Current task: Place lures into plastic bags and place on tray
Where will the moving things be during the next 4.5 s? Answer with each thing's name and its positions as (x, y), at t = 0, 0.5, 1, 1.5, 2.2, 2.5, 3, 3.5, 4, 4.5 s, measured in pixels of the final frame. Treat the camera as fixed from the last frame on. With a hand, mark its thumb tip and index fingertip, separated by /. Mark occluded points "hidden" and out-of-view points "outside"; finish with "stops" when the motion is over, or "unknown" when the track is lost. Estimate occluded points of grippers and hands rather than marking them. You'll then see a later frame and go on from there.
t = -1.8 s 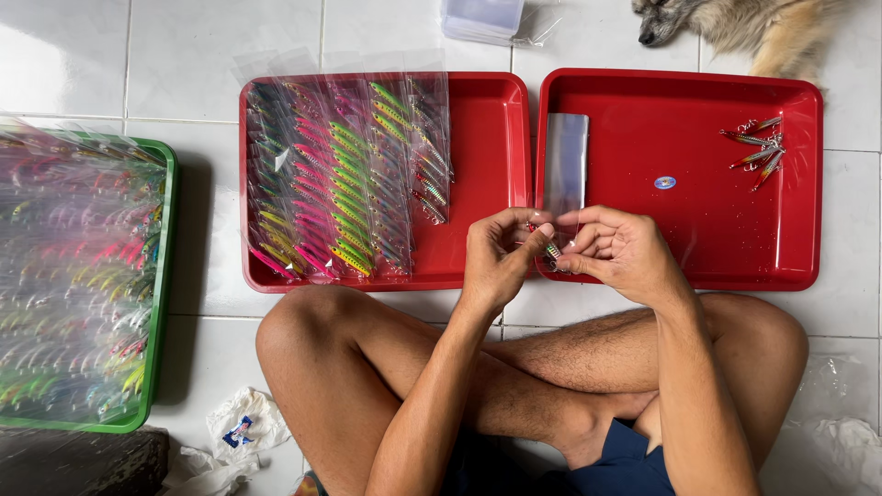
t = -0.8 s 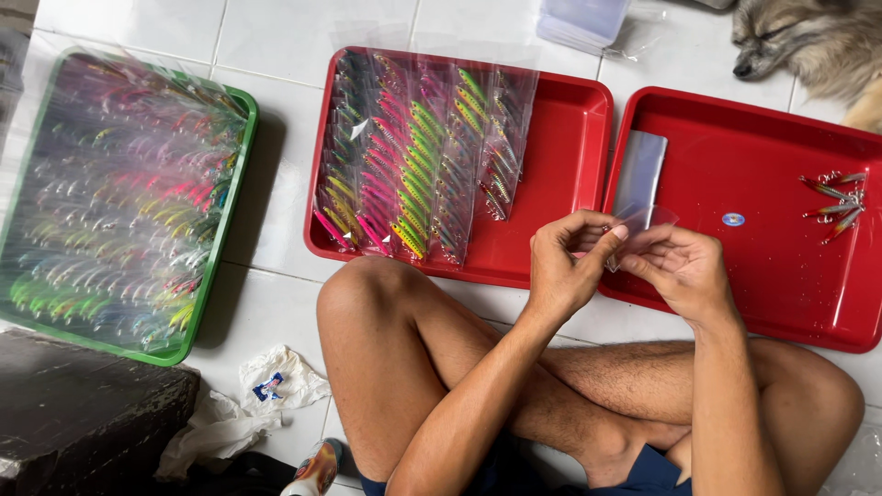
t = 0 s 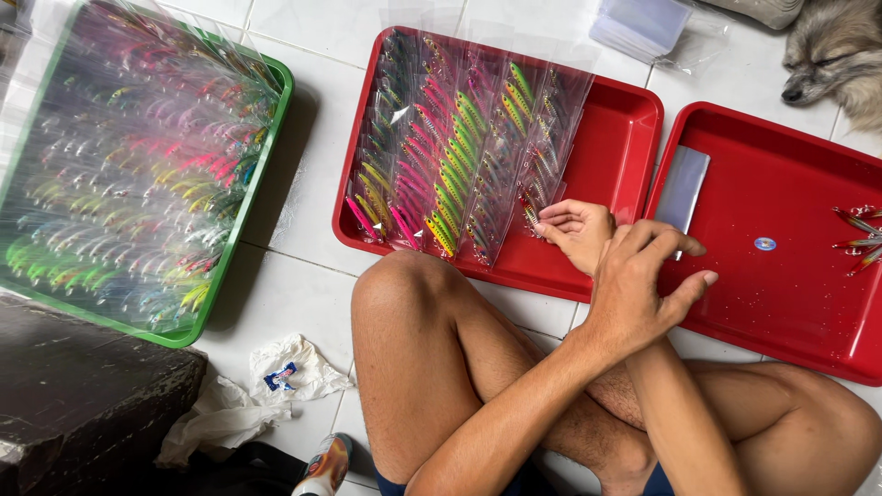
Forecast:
small clear plastic bag: hidden hidden hidden hidden hidden hidden hidden (665, 218) (683, 252) (712, 266)
left hand: (706, 274)/(698, 251) (710, 268)/(700, 251) (706, 275)/(698, 256) (558, 142)/(569, 126) (565, 159)/(573, 138) (538, 208)/(561, 148) (517, 217)/(560, 136) (500, 204)/(575, 141) (707, 260)/(645, 197) (718, 269)/(711, 265)
right hand: (534, 227)/(540, 212) (519, 235)/(537, 215) (526, 226)/(540, 211) (526, 226)/(546, 209) (531, 235)/(559, 207) (650, 201)/(662, 199) (681, 248)/(700, 236) (677, 242)/(682, 234) (699, 253)/(690, 247) (874, 219)/(866, 205)

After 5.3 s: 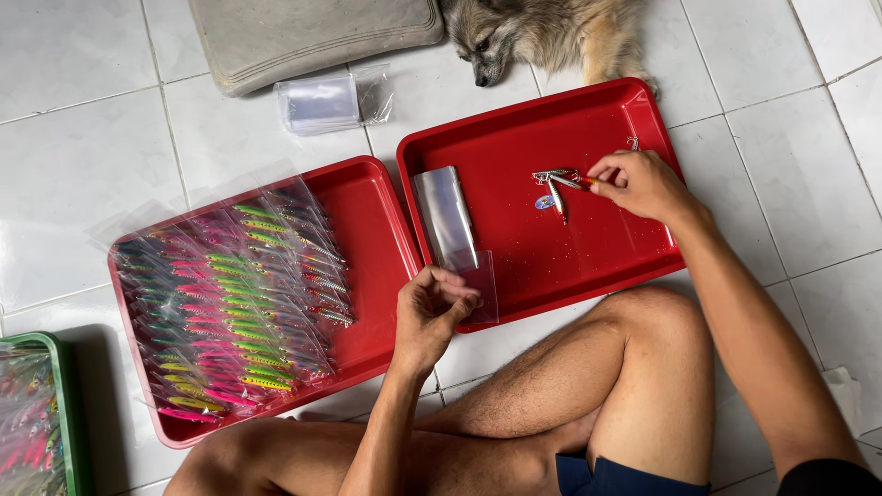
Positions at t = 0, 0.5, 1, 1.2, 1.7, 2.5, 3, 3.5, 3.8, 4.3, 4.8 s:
small clear plastic bag: (473, 287) (459, 279) (443, 305) (447, 311) (448, 305) (446, 308) (451, 302) (449, 304) (450, 313) (462, 324) (450, 334)
red-headed silver lure: (576, 179) (551, 196) (489, 273) (486, 280) (472, 287) (468, 299) (463, 299) (467, 281) (458, 286) (454, 305) (445, 313)
left hand: (475, 299)/(464, 285) (457, 283)/(455, 280) (445, 320)/(432, 310) (453, 323)/(433, 313) (455, 319)/(435, 310) (457, 323)/(440, 311) (460, 320)/(441, 309) (458, 317)/(446, 305) (471, 318)/(464, 303) (478, 329)/(475, 313) (463, 328)/(460, 317)
right hand: (596, 187)/(590, 178) (550, 202)/(550, 174) (488, 278)/(502, 252) (485, 283)/(498, 257) (473, 290)/(487, 266) (469, 302)/(473, 284) (467, 306)/(467, 284) (466, 286)/(472, 265) (458, 292)/(460, 266) (455, 291)/(450, 279) (434, 308)/(429, 288)

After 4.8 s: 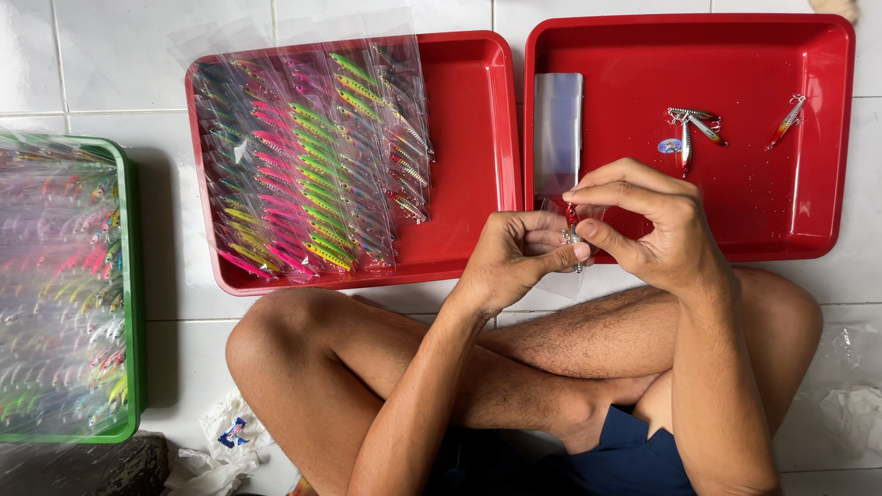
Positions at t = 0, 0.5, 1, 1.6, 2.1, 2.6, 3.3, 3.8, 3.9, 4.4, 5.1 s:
small clear plastic bag: (565, 258) (563, 255) (563, 254) (555, 236) (536, 206) (526, 197) (504, 197) (428, 184) (421, 199) (405, 215) (417, 210)
red-headed silver lure: (573, 233) (572, 239) (563, 260) (555, 249) (534, 220) (527, 217) (495, 221) (421, 202) (417, 210) (406, 226) (417, 224)
left hand: (586, 255)/(580, 243) (586, 258)/(580, 239) (587, 260)/(579, 249) (570, 233)/(547, 231) (530, 189)/(524, 187) (521, 185)/(509, 176) (496, 186)/(479, 175) (385, 169)/(329, 132) (358, 169)/(328, 147) (367, 190)/(372, 177) (390, 182)/(403, 148)
right hand: (573, 223)/(568, 200) (580, 218)/(570, 202) (572, 236)/(560, 226) (567, 219)/(567, 199) (546, 216)/(547, 170) (544, 208)/(538, 176) (510, 216)/(512, 198) (432, 212)/(437, 191) (434, 224)/(437, 206) (423, 229)/(426, 211) (423, 234)/(427, 211)

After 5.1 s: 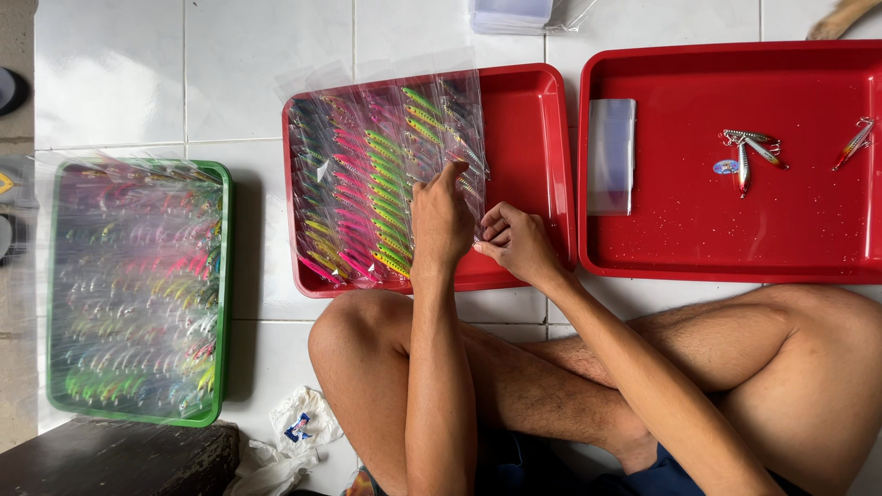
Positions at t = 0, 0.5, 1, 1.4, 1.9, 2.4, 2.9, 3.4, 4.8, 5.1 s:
small clear plastic bag: hidden hidden hidden (617, 183) (628, 201) (610, 232) (614, 234) (614, 237) (636, 259) (639, 257)
red-headed silver lure: (853, 146) (853, 146) (853, 146) (853, 146) (853, 146) (855, 154) (854, 117) (784, 159) (703, 245) (688, 244)
left hand: (453, 198)/(465, 168) (463, 180)/(468, 157) (469, 184)/(469, 159) (574, 233)/(573, 207) (619, 235)/(578, 198) (606, 233)/(597, 216) (608, 239)/(604, 222) (612, 242)/(609, 227) (661, 274)/(642, 261) (659, 274)/(639, 259)
right hand: (479, 248)/(483, 226) (479, 248)/(483, 226) (505, 234)/(503, 208) (622, 199)/(641, 179) (642, 208)/(635, 196) (869, 162)/(846, 148) (853, 121)/(880, 100) (770, 154)/(802, 137) (705, 250)/(740, 227) (691, 251)/(714, 217)

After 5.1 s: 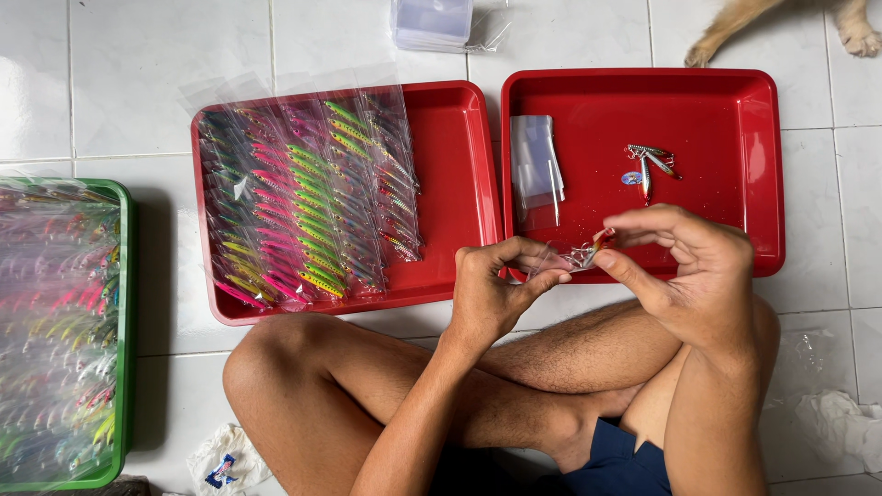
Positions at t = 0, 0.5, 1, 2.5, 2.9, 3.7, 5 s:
small clear plastic bag: (554, 262) (558, 260) (562, 268) (551, 281) (537, 262) (527, 248) (410, 237)
red-headed silver lure: (594, 248) (581, 245) (574, 250) (552, 296) (533, 284) (524, 262) (406, 250)
left hand: (572, 277)/(555, 263) (574, 277)/(562, 260) (569, 270)/(563, 244) (567, 276)/(557, 244) (542, 260)/(527, 225) (512, 230)/(507, 192) (565, 293)/(559, 259)
right hand: (597, 254)/(614, 222) (582, 251)/(589, 225) (578, 246)/(576, 214) (536, 274)/(536, 264) (555, 251)/(551, 212) (537, 248)/(536, 214) (418, 256)/(419, 242)

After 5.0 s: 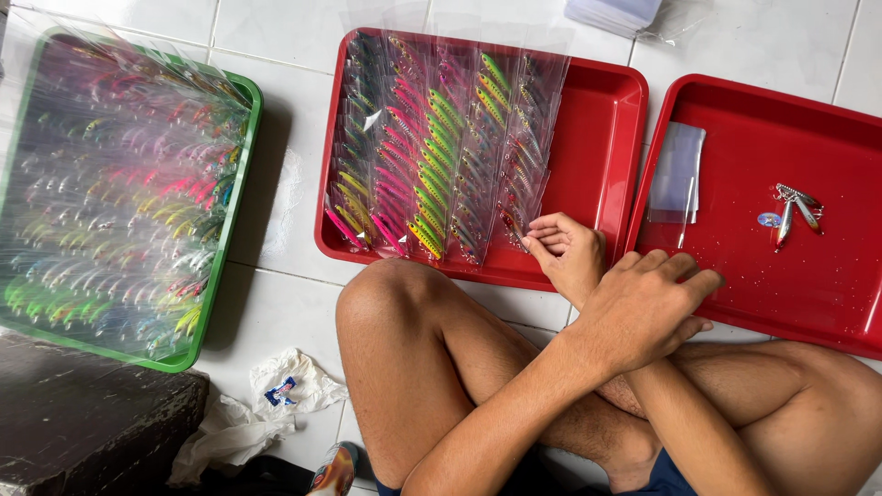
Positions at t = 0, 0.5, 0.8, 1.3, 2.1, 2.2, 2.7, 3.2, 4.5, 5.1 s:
small clear plastic bag: hidden hidden (677, 206) (672, 198) (677, 266) (680, 267) (691, 275) (694, 280) stops
red-headed silver lure: (784, 225) (784, 225) (784, 225) (784, 225) (773, 217) (779, 219) (814, 238) (835, 244) (842, 215) (843, 219)
red-headed silver lure: (808, 214) (808, 214) (808, 214) (808, 214) (808, 214) (808, 214) (796, 225) (772, 225) (746, 240) (751, 234)
red-headed silver lure: (801, 197) (801, 197) (801, 197) (801, 197) (801, 197) (801, 197) (803, 236) (808, 229) (840, 207) (846, 212)
left hand: (706, 323)/(707, 286) (701, 327)/(705, 288) (682, 328)/(683, 293) (669, 317)/(669, 284) (691, 291)/(677, 264) (685, 288)/(679, 266) (684, 294)/(687, 275) stops
right hand: (525, 240)/(530, 225) (518, 248)/(530, 223) (690, 189)/(694, 187) (695, 208)/(699, 204) (763, 237)/(784, 219) (769, 238)/(783, 224) (821, 256)/(835, 244) (843, 255)/(857, 245) (840, 226)/(855, 225) (752, 254)/(767, 233)

